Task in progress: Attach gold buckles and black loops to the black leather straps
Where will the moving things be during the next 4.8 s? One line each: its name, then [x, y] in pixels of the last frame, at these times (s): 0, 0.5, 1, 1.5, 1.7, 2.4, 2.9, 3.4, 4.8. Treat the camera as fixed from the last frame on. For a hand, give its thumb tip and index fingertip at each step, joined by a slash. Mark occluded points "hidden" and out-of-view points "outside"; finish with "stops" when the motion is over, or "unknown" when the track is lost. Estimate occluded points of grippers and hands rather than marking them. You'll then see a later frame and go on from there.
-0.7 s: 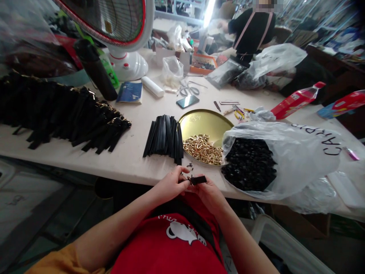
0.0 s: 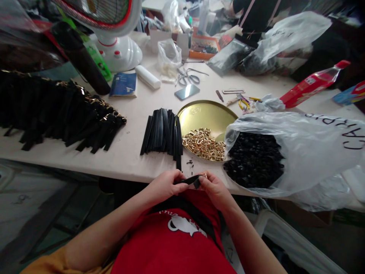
black leather strap with gold buckle: [191, 181] [188, 186] [188, 189] [187, 188] [187, 189] [185, 195] [187, 192] [186, 193] [192, 181]
left hand: [189, 187]/[187, 185] [186, 194]/[189, 191] [186, 194]/[189, 195] [183, 196]/[191, 185] [187, 195]/[193, 189] [185, 200]/[181, 206] [188, 201]/[183, 206] [188, 196]/[183, 204] [192, 183]/[190, 184]
right hand: [199, 178]/[199, 181] [194, 182]/[195, 176] [192, 186]/[196, 184] [190, 187]/[193, 185] [191, 184]/[193, 186] [189, 192]/[190, 194] [192, 191]/[191, 192] [191, 191]/[190, 193] [195, 182]/[194, 179]

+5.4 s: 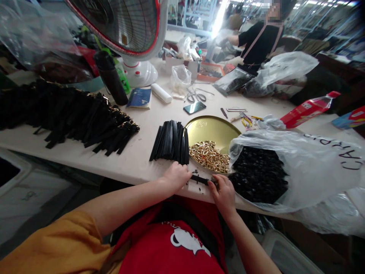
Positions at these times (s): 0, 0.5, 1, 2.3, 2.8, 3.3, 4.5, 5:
black leather strap: hidden hidden hidden [194, 183] [194, 185] [195, 185] [194, 172] [194, 178]
small black loop: hidden hidden hidden [221, 171] [200, 184] [198, 187] hidden hidden
left hand: [187, 177]/[187, 176] [185, 171]/[185, 172] [185, 166]/[184, 168] [204, 180]/[208, 173] [193, 188]/[192, 195] [194, 186]/[197, 179] [198, 179]/[195, 181] [196, 186]/[195, 186]
right hand: [210, 182]/[212, 176] [209, 181]/[212, 176] [209, 180]/[212, 177] [224, 170]/[223, 165] [202, 187]/[201, 181] [193, 190]/[192, 186] [200, 180]/[195, 182] [197, 187]/[196, 182]

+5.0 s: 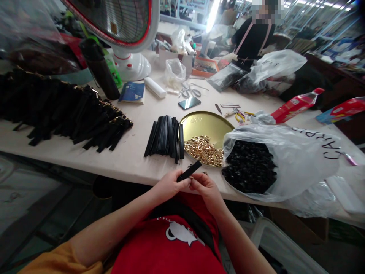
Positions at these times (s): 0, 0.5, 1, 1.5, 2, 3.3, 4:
black leather strap: [189, 172] [188, 180] [188, 183] [188, 184] [194, 183] [191, 186] [206, 177]
left hand: [191, 179]/[190, 180] [189, 184]/[190, 188] [190, 186]/[186, 191] [193, 188]/[189, 194] [196, 190]/[185, 195] [196, 190]/[190, 193] [210, 180]/[206, 184]
right hand: [191, 181]/[190, 176] [192, 181]/[190, 177] [194, 181]/[192, 184] [192, 183]/[191, 184] [193, 185]/[193, 186] [250, 176]/[250, 176] [219, 173]/[223, 170]

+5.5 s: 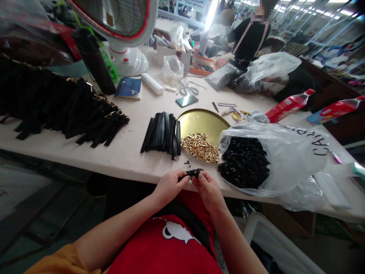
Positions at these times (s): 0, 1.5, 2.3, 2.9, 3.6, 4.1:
small black loop: [197, 174] [194, 174] [193, 180] [191, 180] hidden hidden
left hand: [189, 177]/[189, 182] [192, 178]/[192, 183] [189, 182]/[191, 179] [188, 185]/[193, 174] [186, 184]/[190, 172] [189, 185]/[193, 172]
right hand: [200, 174]/[199, 174] [196, 174]/[193, 172] [197, 179]/[196, 178] [193, 180]/[193, 178] [191, 183]/[190, 184] [191, 182]/[190, 180]

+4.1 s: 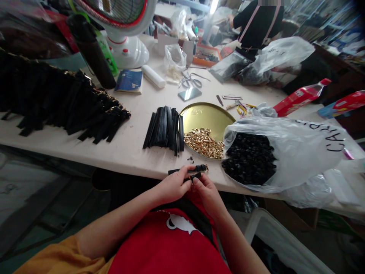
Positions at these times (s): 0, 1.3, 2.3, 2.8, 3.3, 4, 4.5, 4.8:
black leather strap: [193, 177] [189, 188] [187, 187] [185, 188] [187, 189] [188, 193] [194, 181] [191, 169]
gold buckle: [190, 178] [190, 183] [193, 185] [194, 185] [198, 185] [201, 182] [202, 181] [203, 178]
left hand: [192, 182]/[196, 168] [189, 184]/[191, 189] [194, 189]/[194, 189] [190, 193]/[188, 193] [186, 192]/[187, 191] [187, 196]/[185, 200] [194, 181]/[191, 183] [190, 161]/[190, 159]
right hand: [194, 179]/[193, 176] [192, 182]/[190, 181] [194, 182]/[196, 188] [187, 190]/[190, 186] [191, 186]/[193, 183] [189, 194]/[189, 194] [199, 181]/[197, 178] [197, 168]/[199, 158]

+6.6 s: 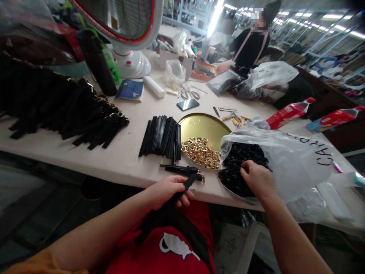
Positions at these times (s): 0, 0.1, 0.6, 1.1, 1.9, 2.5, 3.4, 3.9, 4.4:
black leather strap: [173, 199] [173, 198] [175, 195] [184, 173] [189, 187] [190, 193] [181, 169] [184, 163] [183, 171]
small black loop: hidden [240, 165] [195, 175] [191, 175] [191, 186] [191, 193] hidden hidden hidden
gold buckle: hidden hidden hidden hidden hidden hidden [216, 154] [207, 155] [187, 181]
left hand: [187, 190]/[194, 186] [187, 191]/[194, 186] [186, 186]/[194, 183] [185, 175]/[185, 180] [187, 187]/[186, 194] [189, 193]/[186, 202] [179, 170]/[176, 180] [186, 167]/[185, 171] [187, 178]/[185, 180]
right hand: [243, 168]/[244, 167] [238, 168]/[239, 165] [198, 175]/[199, 176] [194, 176]/[192, 172] [194, 186]/[193, 182] [193, 195]/[189, 194] [217, 154]/[217, 154] [208, 156]/[203, 157] [190, 181]/[186, 172]

